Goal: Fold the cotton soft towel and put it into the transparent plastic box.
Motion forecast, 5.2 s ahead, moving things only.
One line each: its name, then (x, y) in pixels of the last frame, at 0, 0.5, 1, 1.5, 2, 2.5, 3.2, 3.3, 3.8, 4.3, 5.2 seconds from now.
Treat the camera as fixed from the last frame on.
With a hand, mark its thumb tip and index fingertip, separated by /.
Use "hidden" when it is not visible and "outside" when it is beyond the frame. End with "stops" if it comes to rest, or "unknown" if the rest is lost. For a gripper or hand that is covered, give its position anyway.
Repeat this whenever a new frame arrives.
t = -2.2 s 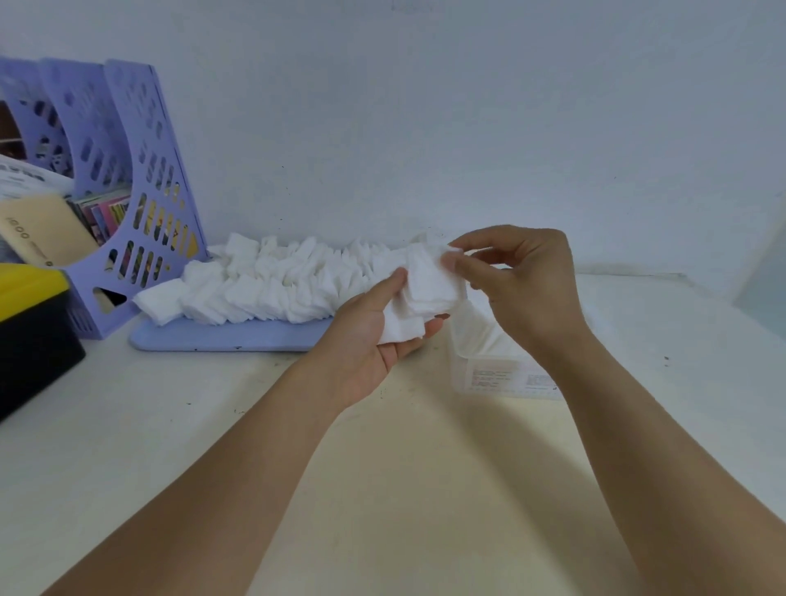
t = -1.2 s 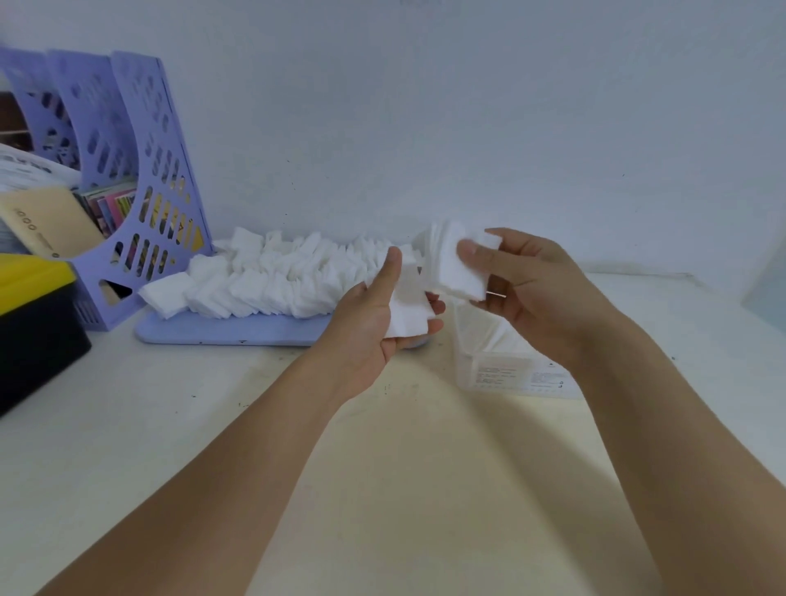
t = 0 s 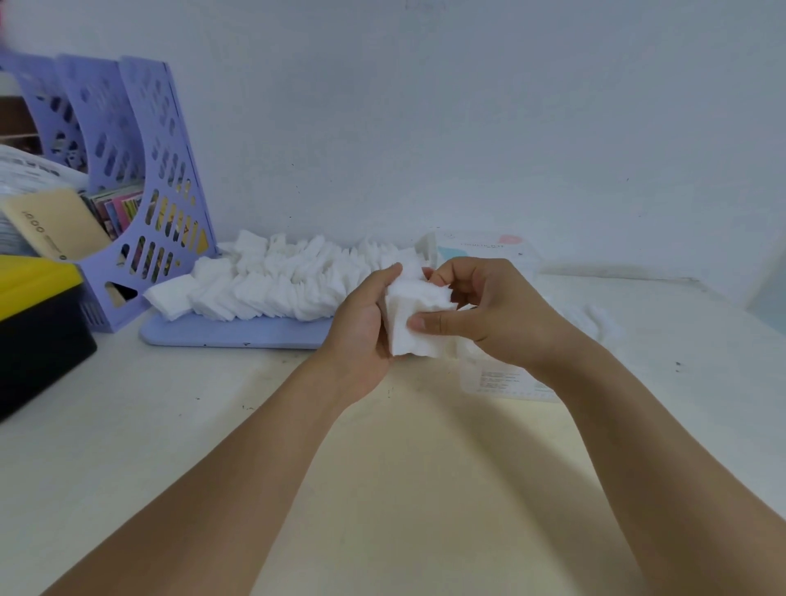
stack of white cotton pads: (419, 318) (425, 317) (433, 306) (442, 276) (465, 269) (485, 302) (480, 308) (487, 309) (502, 329) hidden hidden
left hand: (400, 270)/(435, 279) (421, 261)/(445, 286) (445, 274)/(440, 288) (414, 245)/(438, 256) (422, 248)/(423, 249) (488, 340)/(452, 284) (490, 340)/(442, 275) (489, 341)/(446, 280) (489, 342)/(476, 354) (502, 365)/(470, 363) (503, 371)/(478, 360)
right hand: (415, 326)/(430, 304) (422, 321)/(426, 292) (427, 222)/(411, 241) (433, 242)/(444, 263) (453, 254)/(456, 258) (471, 276)/(469, 297) (459, 290)/(462, 315) (465, 298)/(471, 319) (481, 322)/(489, 329) (482, 332)/(486, 322) (476, 327)/(473, 328)

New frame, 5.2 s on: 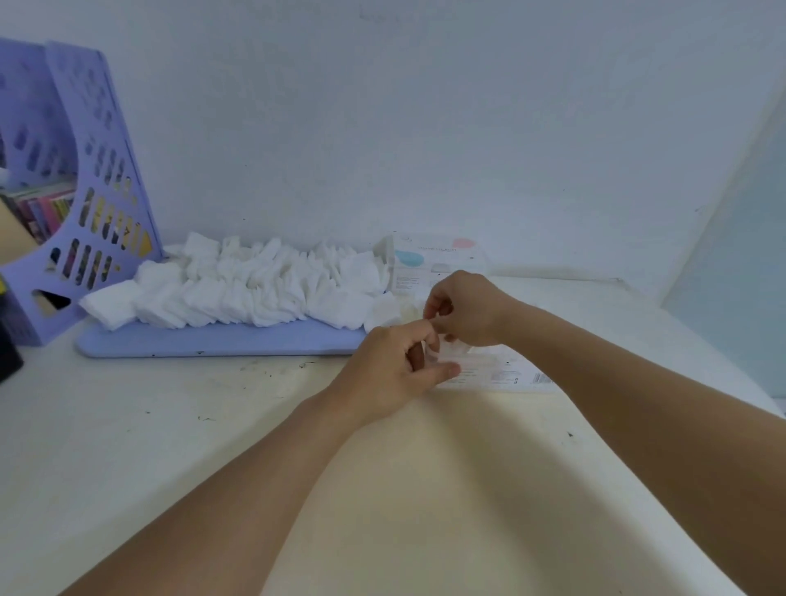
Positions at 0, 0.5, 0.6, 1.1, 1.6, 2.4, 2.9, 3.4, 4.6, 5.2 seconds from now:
stack of white cotton pads: hidden (379, 318) (379, 318) (387, 268) (268, 266) (303, 287) (351, 306) (370, 295) (370, 294) (364, 292)
left hand: (457, 368)/(434, 360) (309, 310)/(307, 304) (325, 307)/(320, 303) (326, 259)/(325, 272) (282, 269)/(277, 271) (305, 289)/(305, 282) (342, 285)/(359, 302) (340, 293)/(367, 302) (354, 314)/(377, 301) (356, 290)/(370, 296)
right hand: (432, 328)/(430, 329) (362, 304)/(377, 302) (368, 316)/(382, 310) (379, 264)/(393, 263) (358, 301)/(369, 302) (402, 294)/(401, 283) (365, 296)/(349, 295) (366, 276)/(363, 270) (373, 271)/(368, 271) (352, 258)/(351, 232)

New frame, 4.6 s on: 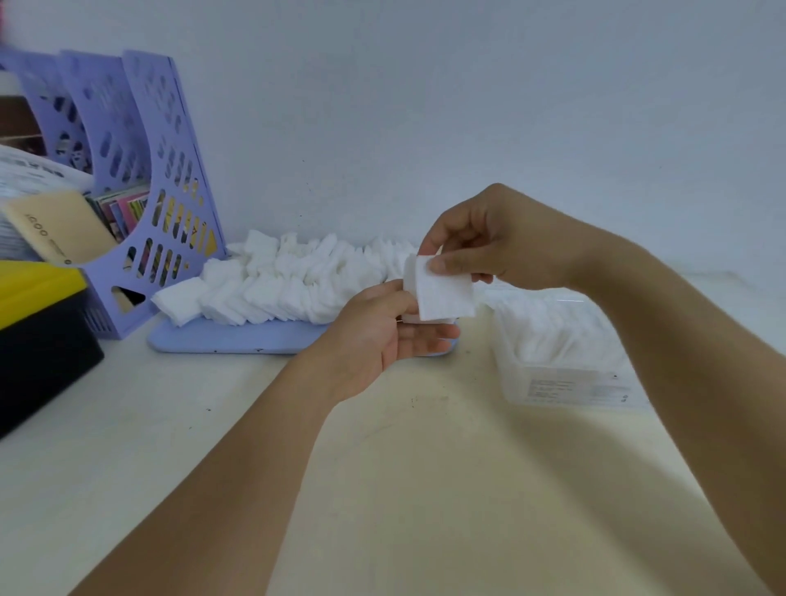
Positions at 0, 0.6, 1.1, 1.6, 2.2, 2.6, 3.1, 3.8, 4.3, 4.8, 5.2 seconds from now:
stack of white cotton pads: (435, 290) (426, 287) (314, 256) (329, 266) (412, 278) (422, 281) (406, 283) (404, 283) (407, 279) (384, 269) (273, 260)
left hand: (416, 312)/(440, 298) (419, 286)/(433, 292) (312, 264)/(314, 264) (327, 273)/(327, 277) (409, 283)/(414, 279) (412, 285)/(423, 275) (393, 263)/(402, 272) (376, 270)/(385, 269) (394, 256)/(416, 273) (381, 255)/(379, 257) (296, 253)/(284, 262)
right hand: (439, 264)/(432, 264) (414, 250)/(412, 221) (437, 260)/(450, 272) (395, 298)/(425, 289) (461, 296)/(433, 268) (437, 280)/(424, 230) (405, 274)/(408, 224) (402, 273)/(410, 268) (404, 259)/(393, 233) (398, 207)/(386, 233) (342, 296)/(382, 271)

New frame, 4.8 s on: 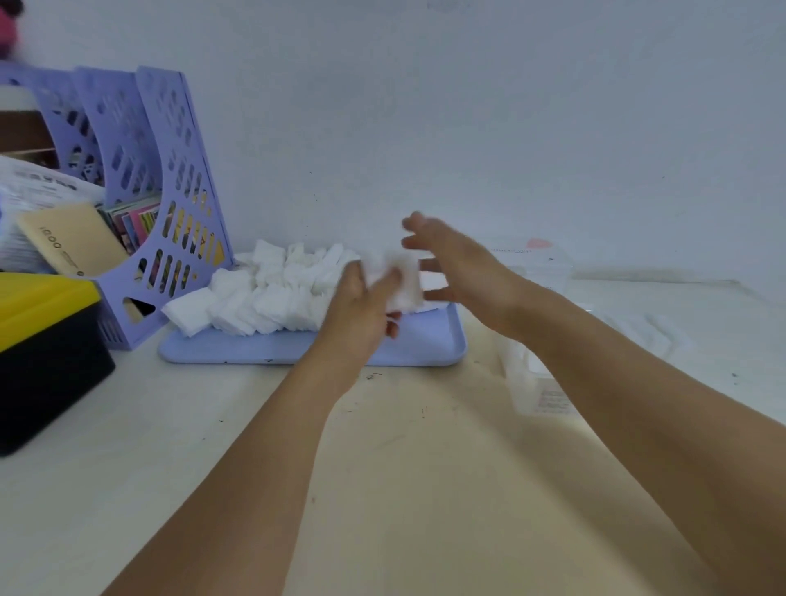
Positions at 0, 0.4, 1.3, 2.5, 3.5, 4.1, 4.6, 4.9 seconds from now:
stack of white cotton pads: (393, 280) (284, 272) (265, 282) (381, 277) (419, 304) (430, 298) stops
left hand: (391, 267)/(388, 269) (307, 265)/(295, 273) (280, 280)/(271, 283) (385, 277)/(384, 271) (411, 292)/(425, 301) (415, 300)/(428, 306) (440, 325)/(432, 293) (432, 314)/(433, 296)
right hand: (409, 221)/(396, 245) (351, 306)/(390, 281) (330, 326)/(366, 303) (438, 285)/(424, 300) (457, 305)/(431, 313) (452, 281)/(445, 286) (453, 274)/(451, 284) (447, 282)/(446, 283)

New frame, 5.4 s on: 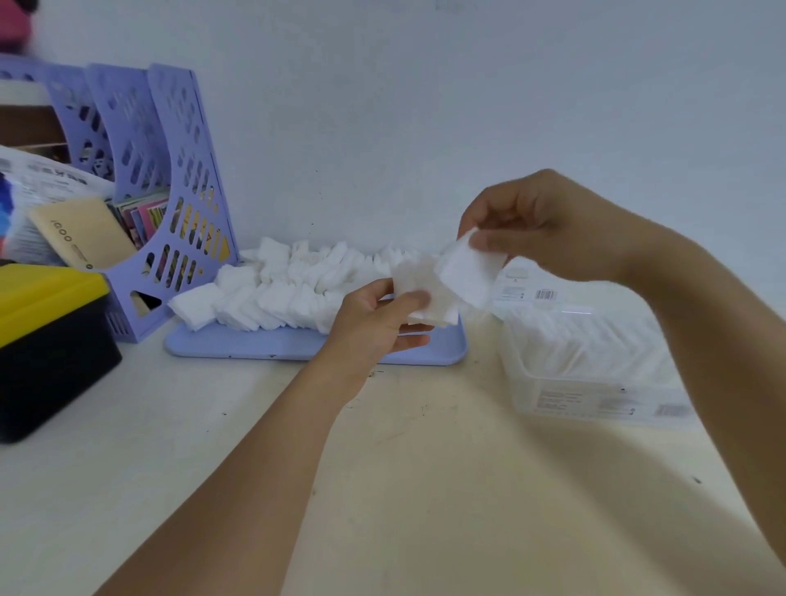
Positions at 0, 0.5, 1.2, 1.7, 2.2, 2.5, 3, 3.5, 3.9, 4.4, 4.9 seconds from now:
stack of white cotton pads: (422, 291) (434, 298) (431, 322) (655, 321) hidden hidden hidden hidden hidden hidden hidden
stack of white cotton pads: hidden hidden (323, 308) (323, 308) (323, 308) (323, 308) (323, 308) (323, 308) (323, 308) (315, 301) (306, 298)
left hand: (426, 294)/(425, 288) (432, 303)/(434, 290) (418, 273)/(426, 268) (623, 306)/(594, 288) (611, 392)/(584, 393) (609, 393)/(587, 390) (596, 362)/(574, 361) (270, 331)/(267, 284) (292, 320)/(260, 277) (299, 327)/(278, 284) (297, 330)/(282, 297)
right hand: (476, 239)/(465, 244) (439, 272)/(434, 267) (400, 258)/(411, 272) (634, 301)/(627, 307) (631, 373)/(664, 357) (650, 377)/(686, 351) (560, 309)/(592, 351) (312, 342)/(345, 293) (320, 318)/(341, 317) (327, 297)/(335, 288) (317, 309)/(332, 310)

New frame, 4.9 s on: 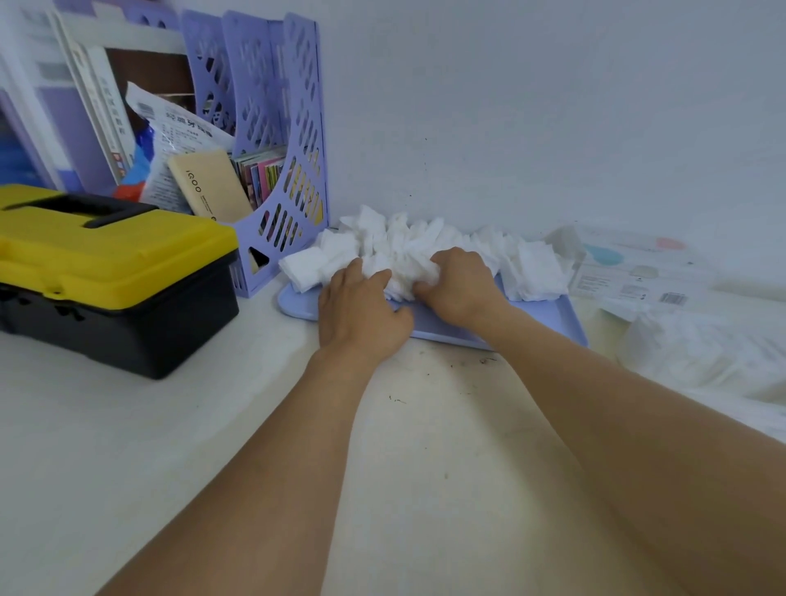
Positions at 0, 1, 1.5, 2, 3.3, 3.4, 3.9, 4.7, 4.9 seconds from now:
stack of white cotton pads: (408, 273) (579, 325) (583, 350) (597, 356) (603, 340) (603, 341) (609, 341) (620, 335) (628, 329)
left hand: (402, 304)/(386, 269) (611, 289)/(625, 295) (627, 298)/(630, 325) (611, 295)/(631, 328) (610, 297)/(644, 329) (588, 291)/(638, 323) (599, 305)/(644, 329) (626, 317)/(651, 332) (620, 322)/(642, 340)
right hand: (419, 285)/(439, 288) (587, 386)/(585, 285) (625, 401)/(617, 297) (610, 411)/(610, 296) (606, 401)/(615, 285) (608, 392)/(617, 284) (612, 396)/(617, 285) (619, 379)/(629, 281) (638, 363)/(646, 272)

